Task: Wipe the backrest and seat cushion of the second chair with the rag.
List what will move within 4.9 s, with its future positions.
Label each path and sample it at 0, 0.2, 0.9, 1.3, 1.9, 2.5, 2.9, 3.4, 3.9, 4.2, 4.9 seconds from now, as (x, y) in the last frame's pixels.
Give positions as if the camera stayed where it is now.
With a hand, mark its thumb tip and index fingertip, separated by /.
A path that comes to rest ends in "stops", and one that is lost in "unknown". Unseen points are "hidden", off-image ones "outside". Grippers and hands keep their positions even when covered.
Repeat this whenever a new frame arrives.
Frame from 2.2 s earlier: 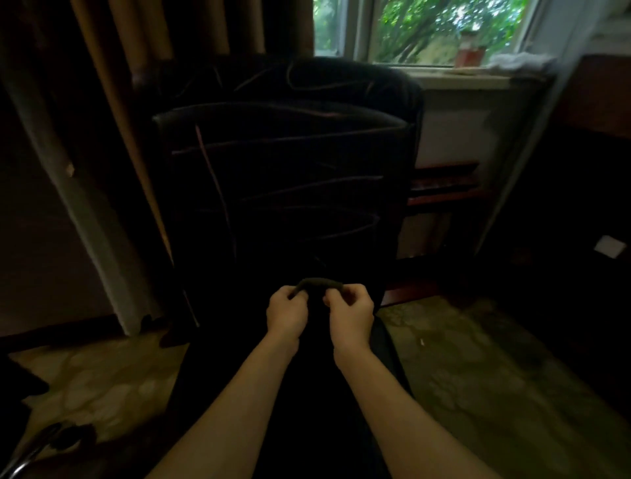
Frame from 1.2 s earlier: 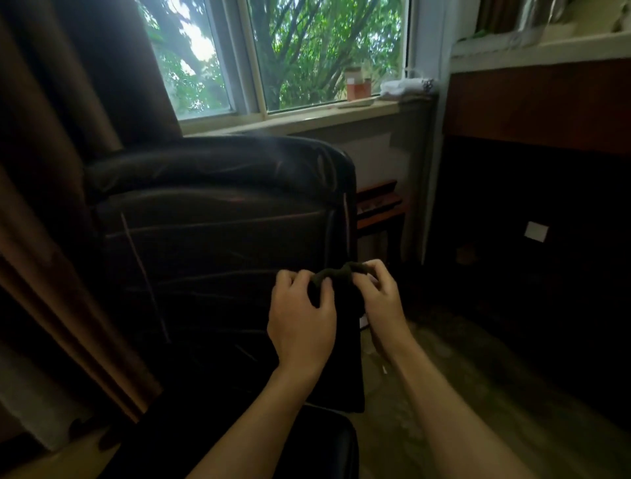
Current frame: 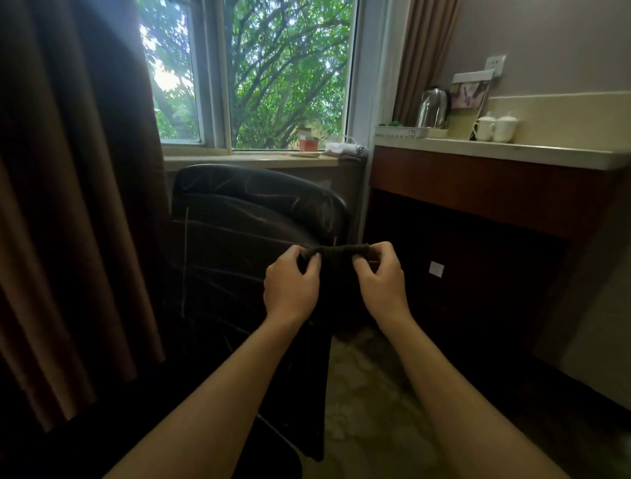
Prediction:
dark green rag: (336, 258) (334, 246) (341, 245) (330, 282) (318, 313) (318, 312) (302, 382) (302, 338) (295, 388) (306, 342) (305, 416)
left hand: (317, 250)/(316, 262) (315, 238)/(314, 251) (329, 240)/(326, 248) (318, 283)/(312, 292) (311, 313)/(305, 322) (312, 309)/(298, 316) (298, 382)/(285, 390) (296, 340)/(281, 362) (290, 387)/(280, 407) (303, 341)/(287, 357) (304, 415)/(303, 417)
right hand: (358, 253)/(360, 254) (355, 243)/(357, 243) (353, 244)/(358, 248) (342, 275)/(350, 276) (323, 305)/(333, 312) (323, 306)/(329, 311) (310, 379)/(315, 382) (314, 335)/(320, 345) (309, 381)/(313, 387) (316, 340)/(321, 345) (314, 398)/(320, 396)

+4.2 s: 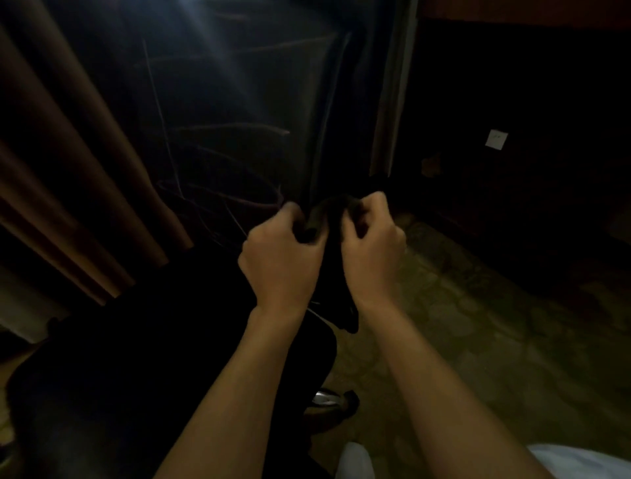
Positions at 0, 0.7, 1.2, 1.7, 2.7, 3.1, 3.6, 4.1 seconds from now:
dark green rag: (330, 211) (337, 299) (340, 317) (341, 312) (342, 332) (330, 302) (305, 176) (304, 107)
left hand: (326, 209)/(306, 230) (336, 298)/(335, 299) (339, 316)/(344, 321) (337, 311)/(340, 316) (321, 318)/(322, 324) (320, 308)/(324, 303) (290, 190)/(291, 221) (276, 117)/(275, 134)
right hand: (345, 209)/(353, 214) (347, 280)/(353, 278) (348, 311)/(355, 310) (350, 304)/(355, 302) (354, 335)/(359, 336) (343, 288)/(345, 287) (336, 158)/(340, 160) (347, 85)/(350, 86)

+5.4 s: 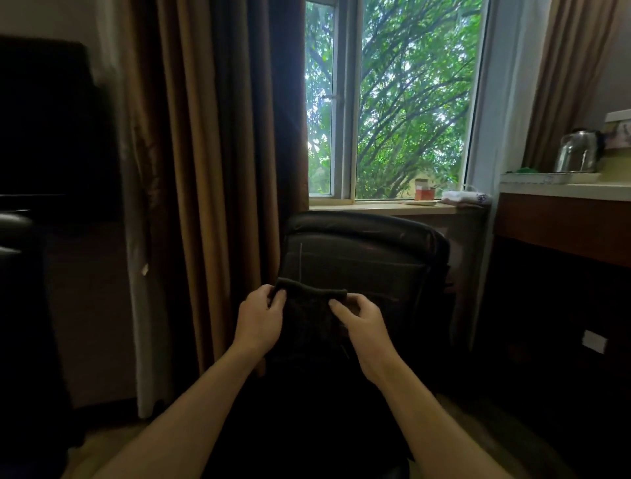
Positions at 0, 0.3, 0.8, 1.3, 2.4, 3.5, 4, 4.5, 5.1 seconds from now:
dark green rag: (311, 304) (336, 279) (421, 234) (435, 233) (364, 220) (328, 215) (363, 214) (334, 208) (327, 208)
left hand: (282, 286)/(289, 299) (313, 272)/(314, 279) (400, 231)/(399, 234) (425, 226)/(419, 226) (354, 212)/(355, 209) (322, 215)/(316, 213) (355, 209)/(349, 207) (330, 206)/(325, 204) (322, 208)/(317, 205)
right hand: (333, 300)/(330, 300) (356, 277)/(354, 282) (441, 235)/(440, 238) (455, 236)/(455, 239) (378, 219)/(377, 223) (338, 215)/(340, 217) (372, 217)/(375, 219) (342, 209)/(345, 211) (336, 214)/(336, 212)

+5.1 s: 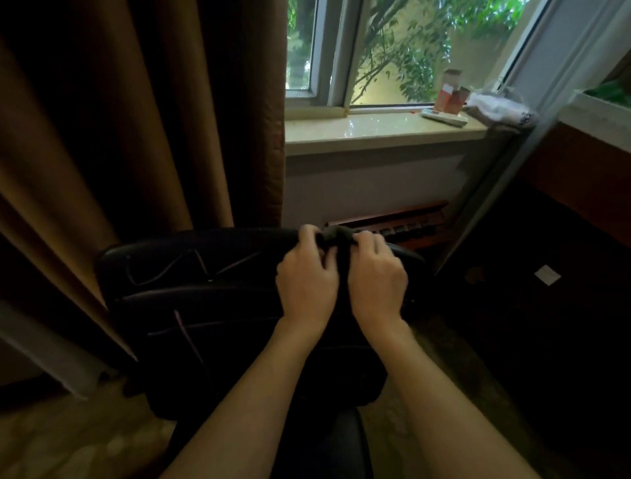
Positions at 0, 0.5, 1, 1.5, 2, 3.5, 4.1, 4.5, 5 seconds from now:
dark green rag: (338, 238) (335, 249) (252, 248) (226, 243) (106, 254) (117, 238) (165, 274) (263, 265) (278, 239)
left hand: (329, 243)/(317, 233) (324, 255)/(319, 250) (238, 251)/(235, 244) (219, 250)/(213, 242) (111, 263)/(94, 248) (95, 234)/(94, 243) (152, 272)/(144, 273) (247, 259)/(241, 262) (263, 233)/(256, 243)
right hand: (353, 250)/(355, 245) (352, 254)/(354, 258) (269, 250)/(272, 249) (245, 245)/(251, 243) (121, 250)/(129, 240) (135, 230)/(142, 225) (189, 273)/(194, 276) (284, 270)/(288, 273) (297, 242)/(303, 244)

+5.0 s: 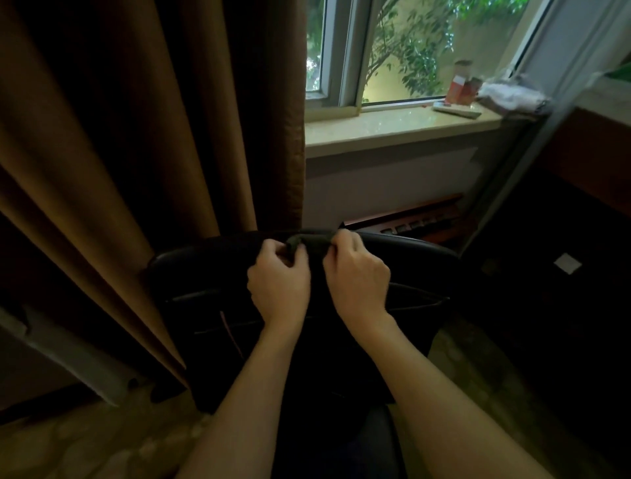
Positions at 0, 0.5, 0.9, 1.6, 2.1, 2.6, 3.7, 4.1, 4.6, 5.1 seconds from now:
dark green rag: (312, 245) (250, 281) (381, 282) (404, 295) (289, 295) (291, 292) (180, 336) (173, 295) (202, 325) (225, 336)
left hand: (296, 240)/(290, 250) (236, 279)/(230, 288) (368, 275)/(365, 282) (395, 293)/(390, 303) (278, 297)/(274, 309) (282, 293)/(275, 299) (173, 338)/(170, 336) (164, 295)/(159, 298) (194, 327)/(189, 330) (218, 340)/(212, 346)
right hand: (329, 247)/(336, 249) (273, 290)/(278, 293) (398, 289)/(402, 291) (419, 295)/(423, 296) (307, 294)/(310, 296) (308, 294)/(310, 295) (197, 332)/(203, 331) (195, 293)/(201, 290) (220, 325)/(224, 324) (243, 331)/(248, 331)

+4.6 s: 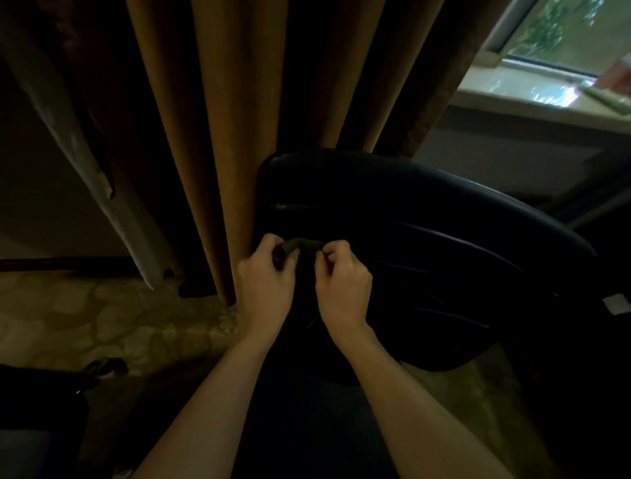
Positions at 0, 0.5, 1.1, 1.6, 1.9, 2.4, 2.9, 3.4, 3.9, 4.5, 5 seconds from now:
dark green rag: (304, 248) (322, 266) (346, 275) (382, 279) (437, 245) (440, 292) (481, 291) (544, 270) (484, 321) (436, 309) (402, 304)
left hand: (296, 248)/(290, 249) (315, 268)/(306, 272) (335, 274)/(333, 277) (368, 277)/(367, 280) (417, 247)/(415, 252) (424, 293)/(427, 296) (463, 292)/(464, 294) (532, 266)/(539, 271) (469, 323)/(471, 326) (424, 310)/(426, 314) (389, 306)/(388, 308)
right hand: (320, 254)/(325, 254) (339, 267)/(344, 269) (363, 277)/(368, 280) (401, 281)/(404, 283) (455, 256)/(458, 257) (456, 302)/(458, 303) (498, 299)/(501, 299) (557, 279)/(561, 278) (496, 331)/(500, 328) (452, 319)/(455, 320) (418, 312)/(422, 312)

